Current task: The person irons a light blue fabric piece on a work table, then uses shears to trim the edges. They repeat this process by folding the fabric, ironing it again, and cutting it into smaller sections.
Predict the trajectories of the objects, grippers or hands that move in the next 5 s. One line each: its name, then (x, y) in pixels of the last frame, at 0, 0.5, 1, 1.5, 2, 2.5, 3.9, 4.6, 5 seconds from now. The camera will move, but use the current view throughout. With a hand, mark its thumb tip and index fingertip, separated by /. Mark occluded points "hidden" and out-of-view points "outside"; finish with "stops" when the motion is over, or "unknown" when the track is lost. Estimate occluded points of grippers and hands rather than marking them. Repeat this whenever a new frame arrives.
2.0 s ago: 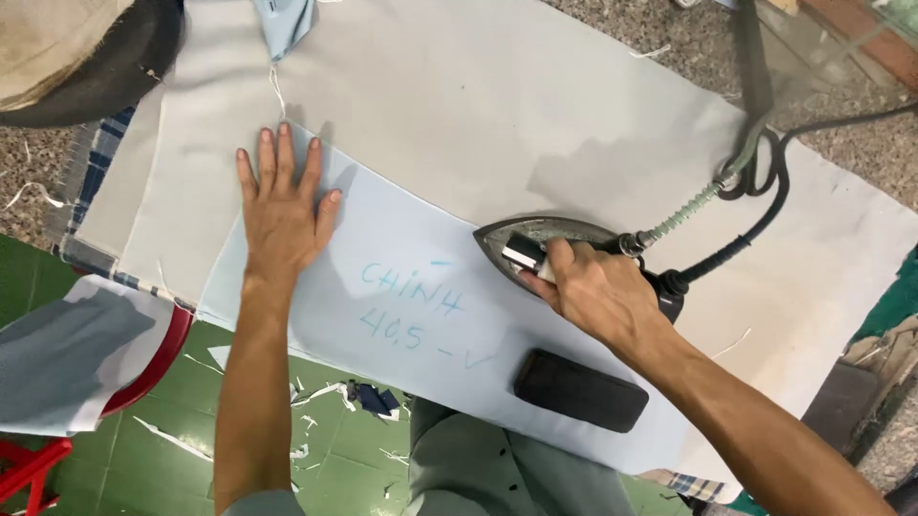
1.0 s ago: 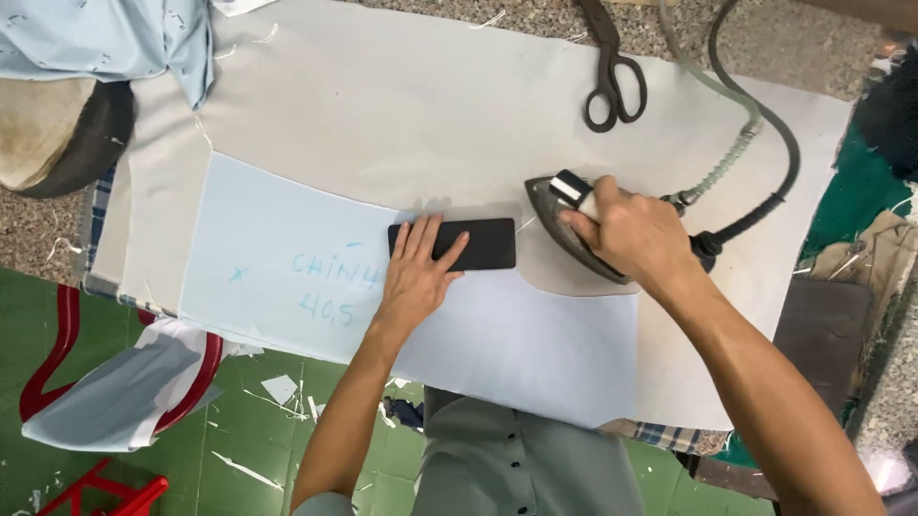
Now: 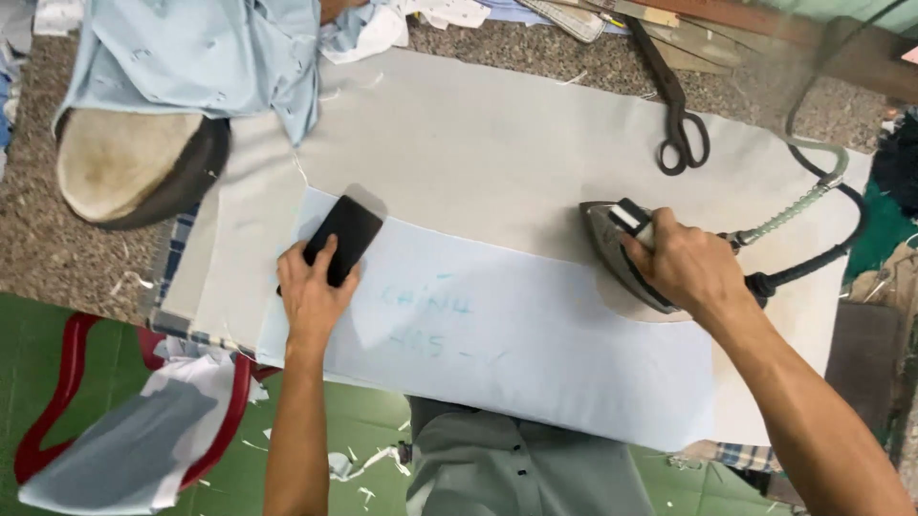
steam iron: (657, 258) (401, 272) (576, 342) (677, 357) (712, 345) (804, 351) hidden hidden hidden
black pressing block: (336, 247) (292, 231) (418, 257) (579, 292) (576, 291) (675, 320) (726, 218) stops
large black tailor's shears: (671, 97) (671, 97) (671, 97) (671, 97) (671, 97) (671, 97) (660, 96) (389, 199) (351, 197)
left hand: (354, 264)/(336, 237) (290, 243)/(288, 223) (421, 285)/(429, 250) (576, 320)/(599, 291) (572, 318)/(599, 292) (679, 349)/(704, 323) (484, 304)/(443, 281) (399, 305)/(352, 276) (346, 295)/(293, 273)
right hand: (625, 242)/(662, 234) (342, 269)/(376, 255) (572, 311)/(598, 324) (695, 325)/(714, 345) (736, 313)/(750, 331) (832, 321)/(852, 334) (658, 165)/(678, 124) (424, 224)/(453, 226) (386, 222)/(402, 220)

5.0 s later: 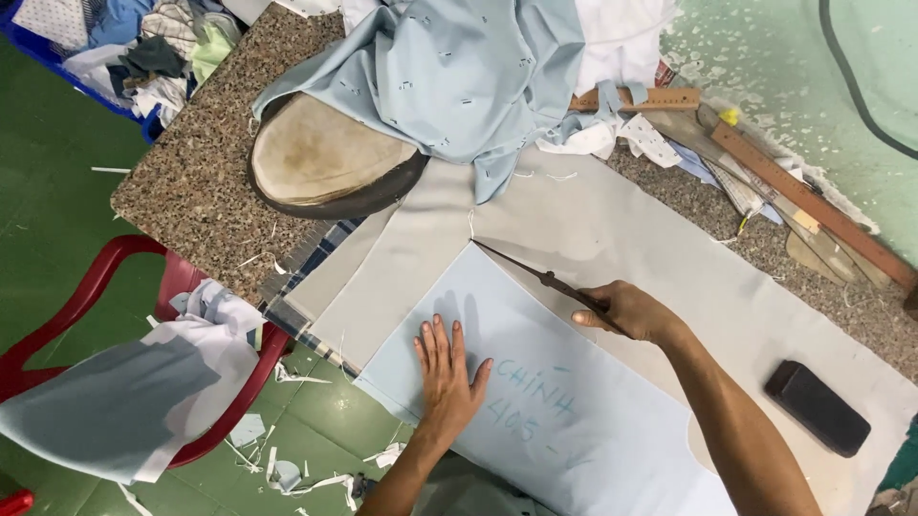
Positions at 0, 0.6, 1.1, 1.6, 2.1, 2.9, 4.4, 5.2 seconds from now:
light blue marked fabric piece: (552, 401) (553, 415) (496, 367) (506, 374) (506, 374) (506, 374) (513, 374) (515, 368)
large black tailor's shears: (554, 282) (674, 318) outside outside outside (693, 468) outside outside
left hand: (491, 360)/(456, 323) (520, 341)/(490, 300) (467, 300)/(436, 260) (590, 482)/(583, 443) (577, 452)/(563, 411) (584, 414)/(572, 369) outside (671, 510)/(684, 512)
right hand: (571, 315)/(567, 309) (642, 362)/(665, 350) outside outside outside (676, 500)/(662, 505) outside outside

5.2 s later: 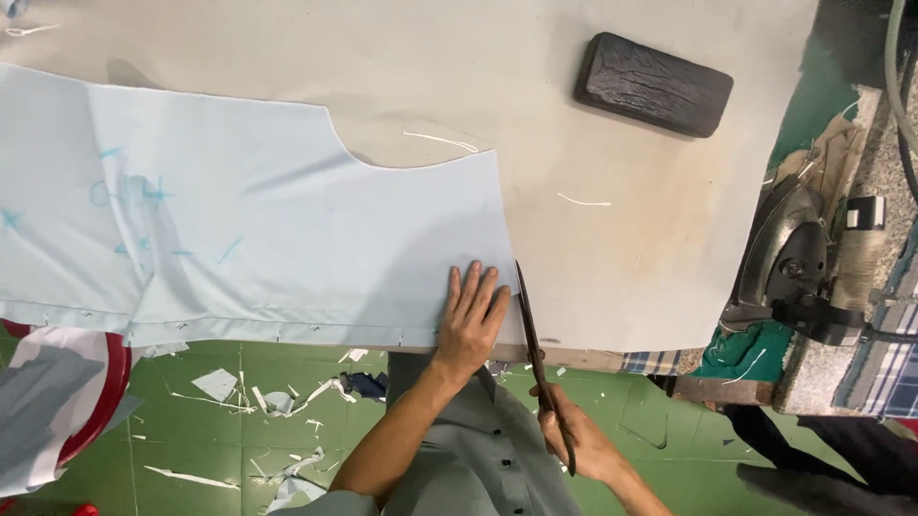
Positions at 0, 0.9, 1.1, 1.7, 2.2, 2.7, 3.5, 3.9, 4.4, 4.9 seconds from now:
light blue marked fabric piece: (251, 222) (251, 222) (251, 222) (251, 222) (251, 222) (251, 222) (216, 237) (233, 256) (233, 256) (237, 248)
large black tailor's shears: (538, 360) (526, 327) (522, 325) (517, 307) (514, 286) (511, 263) (560, 197) (445, 20) outside outside
left hand: (499, 292)/(507, 289) (500, 295)/(507, 291) (500, 295)/(505, 290) (497, 300)/(504, 292) (496, 303)/(502, 294) (496, 301)/(500, 293) (479, 308)/(478, 291) (368, 328)/(342, 312) (236, 381)/(231, 371) (161, 310)/(177, 315)
right hand: (540, 410)/(526, 402) (528, 376)/(515, 361) (520, 376)/(512, 365) (515, 357)/(509, 357) (511, 334)/(502, 340) (507, 311)/(502, 326) (547, 255)/(553, 239) (474, 103)/(483, 37) (338, 100)/(320, 59) (673, 333)/(701, 358)

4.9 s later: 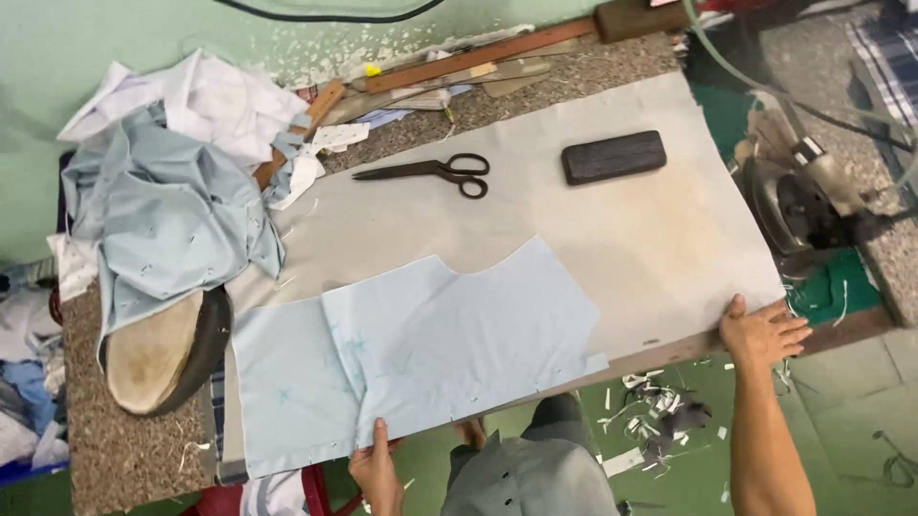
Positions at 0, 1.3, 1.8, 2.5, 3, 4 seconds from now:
black pressing block: (614, 156) (614, 156) (614, 156) (614, 156) (614, 156) (593, 184)
light blue marked fabric piece: (416, 351) (520, 401) (476, 364) (514, 327) (477, 345) (459, 352)
left hand: (378, 421)/(385, 427) (378, 474)/(387, 451) (287, 372)/(266, 345) (433, 412)/(398, 395) (343, 402)/(307, 387) (589, 212)/(584, 172)
right hand: (743, 294)/(787, 307) (686, 416)/(679, 415) (663, 261)/(665, 240) (666, 332)/(684, 293) (622, 344)/(629, 306) (715, 470)/(760, 465)

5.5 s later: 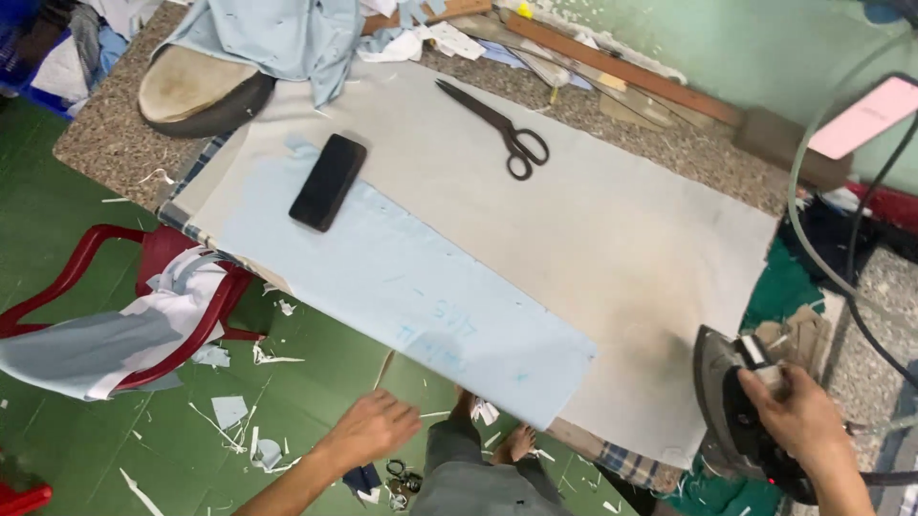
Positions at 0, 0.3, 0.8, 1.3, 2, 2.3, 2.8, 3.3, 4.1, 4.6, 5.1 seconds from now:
steam iron: (753, 411) (512, 277) (380, 246) (476, 271) (535, 312) (497, 288) (401, 264) (435, 272) (563, 335) (589, 346) (596, 361)
left hand: (420, 425)/(418, 417) (486, 423)/(460, 414) (527, 336)/(515, 296) (602, 379)/(564, 333) (633, 408)/(623, 396) (599, 379)/(569, 338) (590, 376)/(565, 334) (592, 379)/(567, 337) (634, 430)/(623, 397) (592, 478)/(574, 425) (556, 501)/(575, 460)
right hand: (741, 376)/(783, 367) (479, 275)/(492, 247) (333, 245)/(363, 227) (438, 257)/(461, 251) (499, 306)/(525, 293) (460, 292)/(485, 275) (365, 284)/(384, 258) (399, 271)/(423, 254) (533, 324)/(552, 317) (561, 339)/(583, 335) (596, 323)/(614, 342)

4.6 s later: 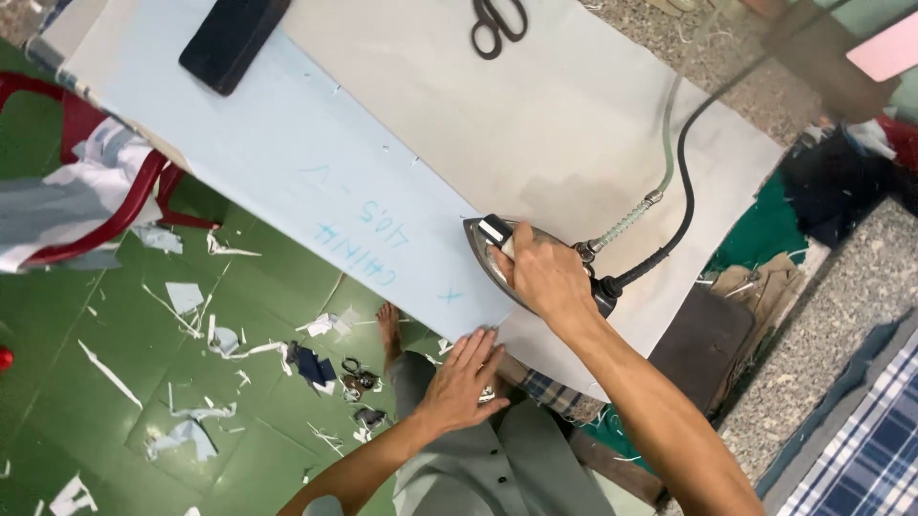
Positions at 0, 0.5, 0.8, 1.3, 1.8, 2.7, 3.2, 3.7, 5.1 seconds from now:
steam iron: (531, 267) (539, 284) (531, 334) (543, 330) (542, 327) (641, 287) (645, 279) (481, 196) (261, 39)
black pressing block: (234, 36) (234, 36) (234, 36) (248, 30) (430, 212) (528, 303) (532, 311) (525, 320) (525, 320)
left hand: (514, 401)/(506, 348) (474, 418)/(502, 382) (420, 410)/(442, 398) (272, 64)/(226, 7) (412, 233)/(446, 206) (526, 345)/(535, 303) (520, 343)/(533, 294) (299, 110)/(298, 70) (300, 172)/(302, 175)
right hand: (497, 256)/(525, 254) (544, 242)/(561, 266) (546, 295)/(561, 324) (563, 292)/(580, 314) (557, 289)/(568, 315) (646, 245)/(673, 266) (661, 239)/(675, 251) (454, 180)/(487, 168) (221, 20)/(260, 20)

